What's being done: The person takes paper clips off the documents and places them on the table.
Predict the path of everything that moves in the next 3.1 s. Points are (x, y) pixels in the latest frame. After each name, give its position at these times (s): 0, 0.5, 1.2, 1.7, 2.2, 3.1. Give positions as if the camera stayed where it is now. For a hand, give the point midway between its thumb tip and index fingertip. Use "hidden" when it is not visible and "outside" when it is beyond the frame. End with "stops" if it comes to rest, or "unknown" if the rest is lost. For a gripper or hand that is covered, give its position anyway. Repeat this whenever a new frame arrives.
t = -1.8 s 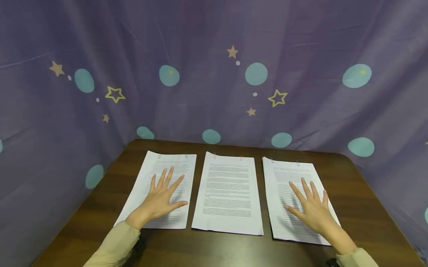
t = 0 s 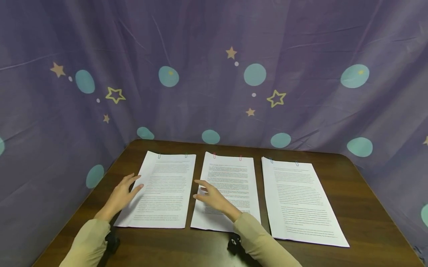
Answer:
white printed document: (162, 188) (162, 188) (163, 189) (161, 185) (160, 179) (184, 176)
green paper clip: (186, 156) (186, 156) (186, 156) (186, 153) (189, 138) (206, 125)
green paper clip: (159, 156) (159, 156) (159, 156) (159, 146) (153, 134) (167, 128)
left hand: (136, 180) (136, 181) (132, 178) (130, 177) (127, 172) (149, 173)
right hand: (190, 187) (185, 186) (184, 187) (184, 187) (187, 181) (214, 172)

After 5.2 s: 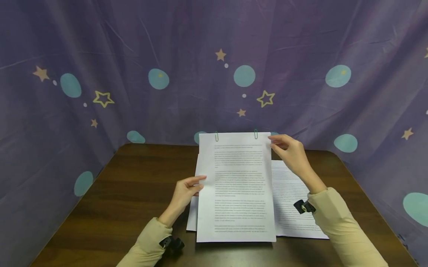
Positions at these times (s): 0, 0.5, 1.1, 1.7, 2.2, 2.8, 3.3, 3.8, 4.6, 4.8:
white printed document: (236, 185) (238, 186) (238, 188) (239, 189) (236, 189) (233, 189) (231, 189) stops
green paper clip: (256, 134) (258, 135) (260, 136) (262, 138) (271, 137) (291, 150) (312, 170) (320, 180) (323, 188) (322, 188)
green paper clip: (217, 136) (218, 138) (220, 140) (221, 142) (218, 141) (213, 141) (211, 142) (210, 143) stops
left hand: (200, 182) (201, 183) (202, 184) (202, 185) (201, 184) (196, 186) (195, 185) stops
right hand: (266, 142) (257, 132) (255, 133) (258, 134) (270, 131) (290, 147) (311, 167) (317, 177) (322, 186) (322, 187)

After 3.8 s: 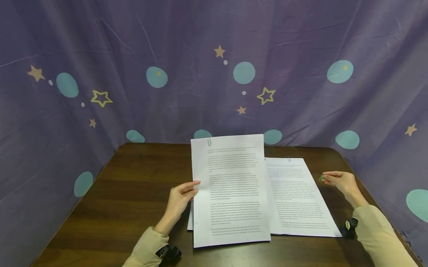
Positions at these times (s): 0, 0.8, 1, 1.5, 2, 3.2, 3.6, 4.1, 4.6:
white printed document: (230, 189) (229, 189) (229, 189) (230, 189) (232, 188) (236, 190) (237, 190) stops
green paper clip: (322, 179) (324, 187) (324, 187) stops
green paper clip: (209, 142) (207, 142) (207, 141) (208, 141) (211, 141) (218, 143) (219, 143) stops
left hand: (194, 186) (192, 187) (193, 186) (192, 186) (195, 185) (200, 187) stops
right hand: (318, 175) (323, 184) (324, 185) (322, 181) (302, 166) (235, 142) (222, 140) (216, 140) (216, 140)

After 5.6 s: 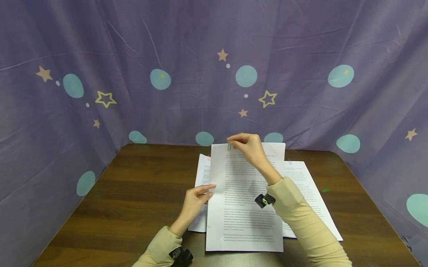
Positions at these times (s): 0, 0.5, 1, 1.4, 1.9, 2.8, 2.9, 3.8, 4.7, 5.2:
white printed document: (246, 194) (245, 194) (240, 193) (239, 192) stops
green paper clip: (229, 146) (234, 141) (251, 144) (269, 148) (288, 160) (315, 185) (320, 188) (328, 195) hidden hidden
left hand: (209, 190) (208, 190) (203, 189) (202, 189) stops
right hand: (225, 140) (232, 135) (249, 139) (268, 144) (286, 157) (314, 182) (316, 184) (329, 194) (309, 180) (290, 178)

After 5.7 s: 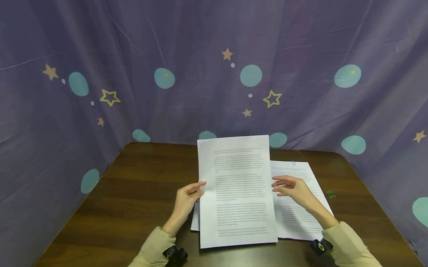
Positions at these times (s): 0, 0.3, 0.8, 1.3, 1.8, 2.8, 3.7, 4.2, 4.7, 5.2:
white printed document: (237, 190) (231, 189) (211, 189) (189, 188) (176, 185) (163, 187) stops
left hand: (199, 187) (193, 186) (173, 184) (152, 181) (140, 179) (128, 179) (127, 181) (132, 173) (155, 169) (176, 170)
right hand: (269, 183) (260, 183) (239, 182) (217, 181) (203, 180) (186, 184) (185, 185) (186, 183) (209, 177) (230, 177)

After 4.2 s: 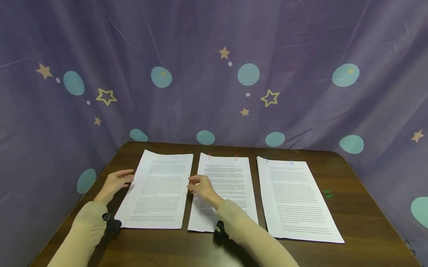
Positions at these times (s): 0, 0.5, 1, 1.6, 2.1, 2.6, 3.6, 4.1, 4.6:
white printed document: (223, 193) (223, 193) (223, 193) (223, 193) (223, 193) (225, 192) (226, 192) (225, 188) (224, 184)
left hand: (129, 173) (152, 169) (173, 170) (188, 175) (193, 175) (194, 179) (193, 178) (191, 177) (189, 173)
right hand: (184, 183) (206, 177) (227, 177) (240, 177) (245, 178) (244, 184) (245, 184) (250, 179) (253, 171)

